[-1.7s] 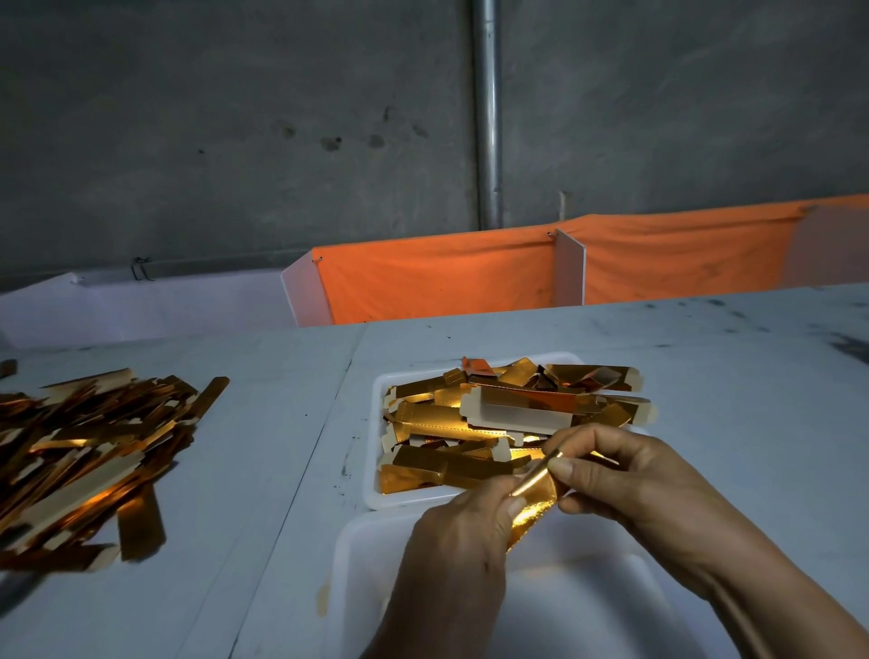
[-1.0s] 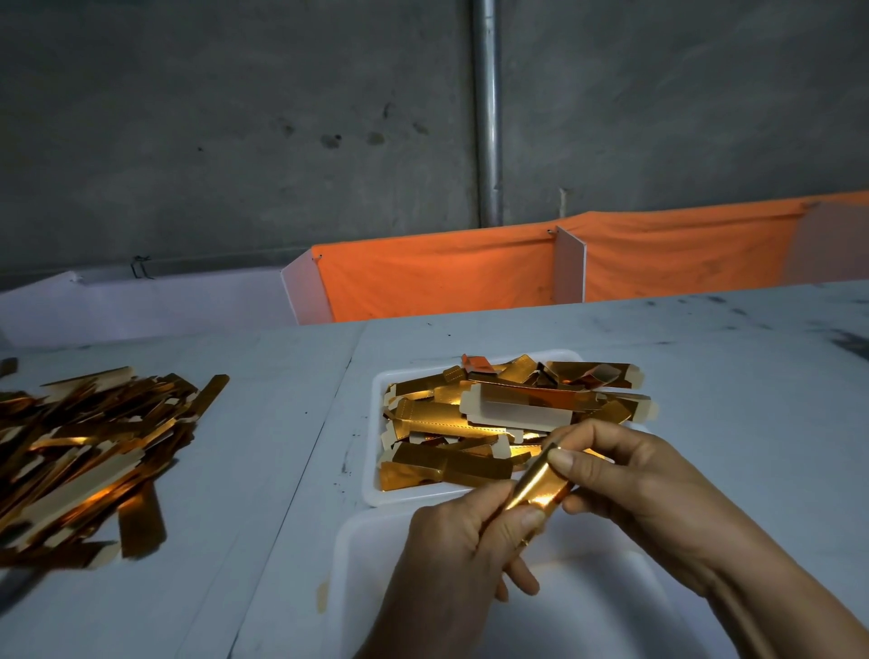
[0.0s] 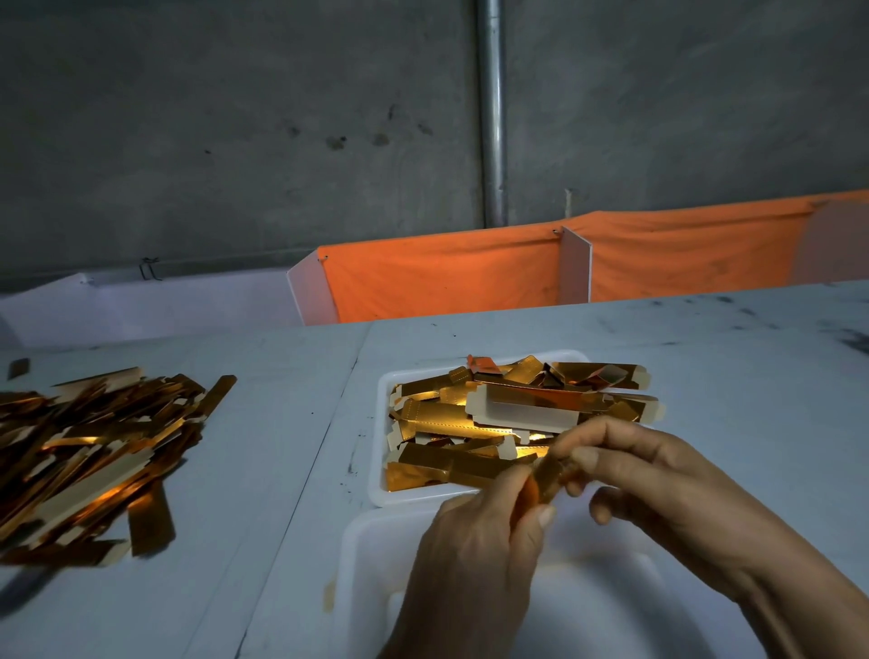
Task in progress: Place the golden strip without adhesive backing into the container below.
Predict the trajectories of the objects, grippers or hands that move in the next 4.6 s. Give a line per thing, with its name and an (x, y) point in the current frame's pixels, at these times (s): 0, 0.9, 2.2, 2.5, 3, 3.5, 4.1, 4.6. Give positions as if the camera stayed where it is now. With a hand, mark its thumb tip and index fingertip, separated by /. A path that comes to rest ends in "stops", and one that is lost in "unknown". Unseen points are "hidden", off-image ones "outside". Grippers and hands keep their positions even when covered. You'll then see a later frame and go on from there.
golden foil strip: (536, 489) (511, 493) (510, 508) (511, 512) (509, 515) (512, 521) (505, 513) (506, 508)
left hand: (554, 504)/(543, 429) (541, 507)/(540, 426) (553, 534)/(543, 452) (549, 525)/(553, 466) (540, 520)/(535, 474) (547, 533)/(559, 500) (549, 535)/(566, 492) (542, 530)/(555, 484)
right hand: (577, 462)/(550, 462) (568, 470)/(552, 458) (551, 492)/(545, 483) (547, 479)/(543, 483) (548, 486)/(540, 478) (558, 497)/(547, 484) (560, 474)/(539, 474) (557, 488)/(530, 480)

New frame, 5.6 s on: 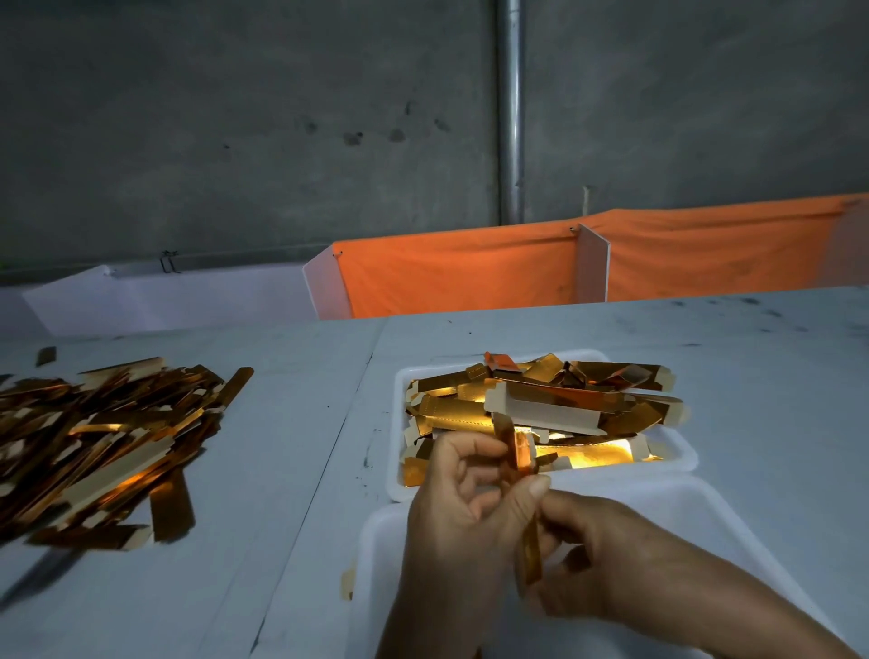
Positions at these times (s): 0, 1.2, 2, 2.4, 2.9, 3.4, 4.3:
left hand: (551, 494)/(511, 446) (594, 528)/(569, 466) (573, 526)/(559, 462) (574, 529)/(563, 475) (573, 534)/(571, 472) (576, 539)/(574, 482) (562, 525)/(565, 492)
right hand: (515, 606)/(501, 553) (576, 480)/(554, 468) (580, 490)/(562, 487) (570, 494)/(564, 488) (568, 478)/(551, 479) (558, 499)/(556, 482) (567, 489)/(554, 481)

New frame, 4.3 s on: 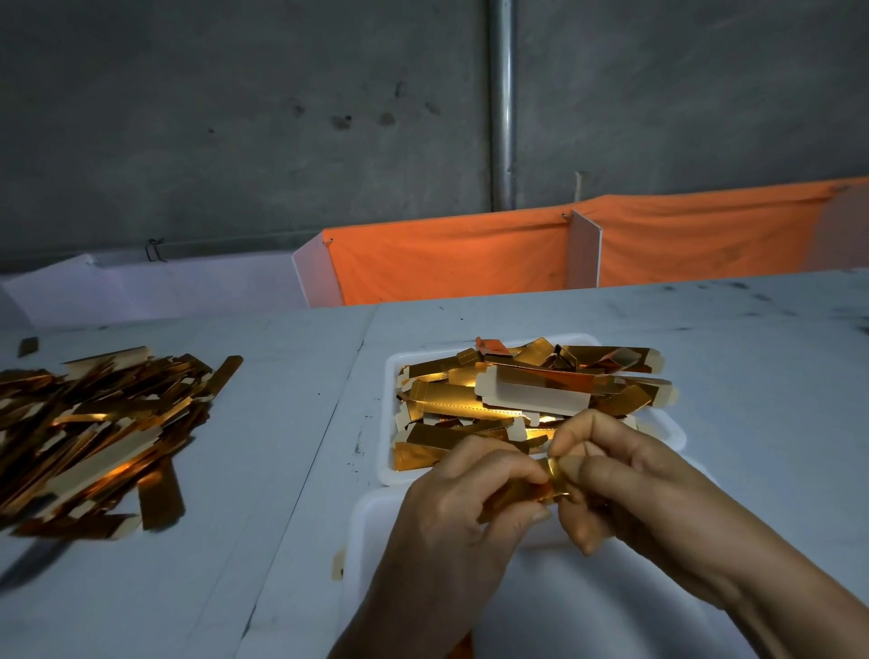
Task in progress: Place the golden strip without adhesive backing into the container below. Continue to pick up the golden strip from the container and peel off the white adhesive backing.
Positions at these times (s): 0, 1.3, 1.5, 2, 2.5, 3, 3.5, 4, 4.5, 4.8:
golden foil strip: (516, 495) (522, 525) (507, 611) hidden hidden hidden hidden hidden hidden hidden
golden foil strip: (437, 436) (437, 436) (437, 436) (437, 436) (472, 422) (546, 461) (569, 466) (547, 454) (544, 472) (541, 458)
left hand: (552, 504)/(554, 472) (548, 481)/(531, 445) (465, 440)/(475, 427) (445, 448)/(463, 423) (454, 448)/(472, 425) (550, 493)/(537, 416) (593, 500)/(570, 399) (579, 481)/(541, 431) (567, 545)/(547, 462) (546, 456)/(556, 445)
right hand: (556, 469)/(544, 461) (543, 521)/(547, 517) (540, 613)/(555, 616) (492, 511)/(502, 507) (517, 459)/(517, 449) (568, 456)/(577, 478) (644, 405)/(578, 437) (577, 433)/(556, 426) (567, 444)/(552, 459) (569, 417)/(559, 433)

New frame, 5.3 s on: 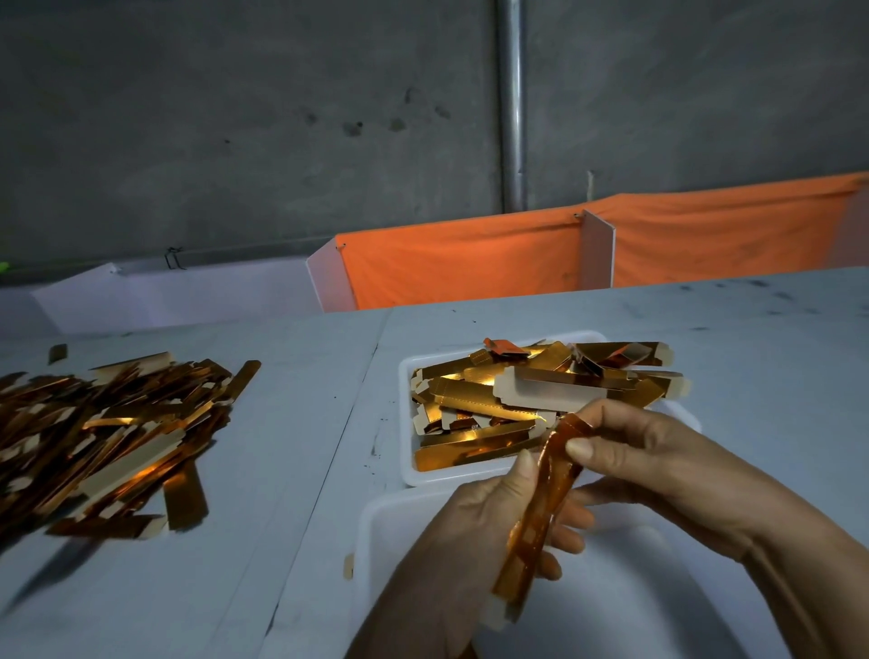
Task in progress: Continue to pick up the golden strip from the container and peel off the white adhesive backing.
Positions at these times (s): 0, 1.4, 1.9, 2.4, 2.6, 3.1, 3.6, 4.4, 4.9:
golden foil strip: (539, 514) (545, 518) (553, 476) (568, 460) (576, 444) (584, 447) (556, 460) (560, 440) (578, 456)
left hand: (527, 453)/(585, 509) (560, 489)/(573, 479) (576, 483)/(540, 425) (572, 530)/(557, 465) (570, 497)/(568, 444) (588, 519)/(575, 445) (560, 472)/(566, 429) (554, 472)/(563, 400) (577, 483)/(577, 419)
right hand: (564, 451)/(552, 455) (566, 450)/(530, 485) (589, 464)/(576, 459) (596, 462)/(578, 430) (599, 450)/(580, 420) (620, 426)/(583, 421) (610, 441)/(589, 443) (615, 434)/(603, 414) (590, 441)/(599, 444)

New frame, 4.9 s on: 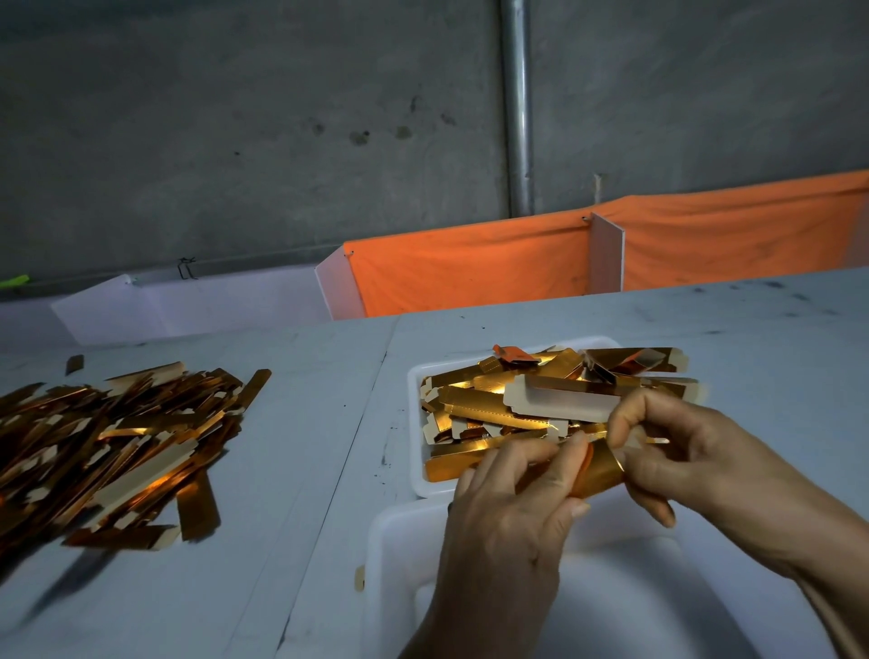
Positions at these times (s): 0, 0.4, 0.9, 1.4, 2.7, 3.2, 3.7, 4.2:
golden foil strip: (592, 470) (578, 459) (574, 468) (576, 472) (544, 475) (560, 467) (555, 524) (561, 491)
left hand: (592, 497)/(591, 429) (566, 482)/(577, 415) (566, 483)/(587, 421) (552, 486)/(576, 459) (574, 500)/(578, 420) (575, 472)/(515, 413) (549, 485)/(544, 459) (604, 500)/(568, 408)
right hand: (604, 452)/(613, 456) (619, 430)/(591, 432) (612, 462)/(598, 442) (601, 466)/(591, 443) (622, 460)/(568, 454) (574, 556)/(544, 492) (596, 422)/(555, 424) (595, 461)/(560, 433)

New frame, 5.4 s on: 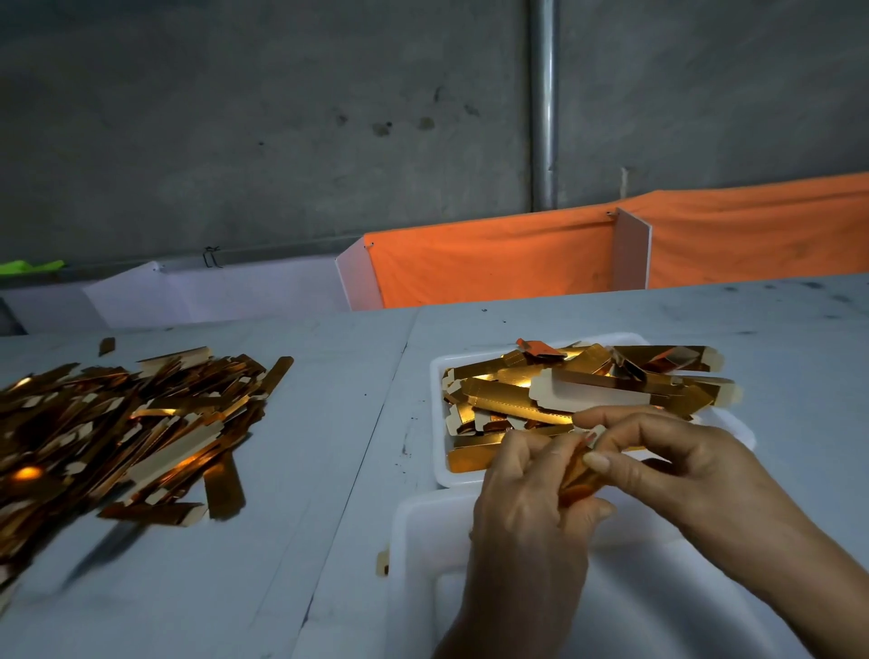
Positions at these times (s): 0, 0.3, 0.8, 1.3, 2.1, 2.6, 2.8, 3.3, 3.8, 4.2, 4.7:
golden foil strip: (578, 476) (582, 473) (590, 481) (588, 472) (580, 496) (578, 496) (582, 503) (588, 504) (592, 509) (586, 507) (549, 634)
left hand: (618, 486)/(595, 404) (578, 460)/(593, 411) (598, 479)/(595, 438) (619, 482)/(598, 405) (638, 518)/(608, 448) (631, 515)/(610, 455) (631, 519)/(619, 468) (617, 516)/(604, 471) (631, 525)/(607, 478) (639, 530)/(610, 461) (550, 479)/(561, 407)
right hand: (587, 464)/(580, 467) (588, 474)/(579, 470) (597, 474)/(585, 463) (619, 442)/(601, 428) (608, 476)/(613, 478) (608, 488)/(599, 470) (602, 503)/(607, 477) (608, 490)/(602, 479) (611, 478)/(600, 482) (603, 476)/(591, 480) (599, 594)/(581, 599)

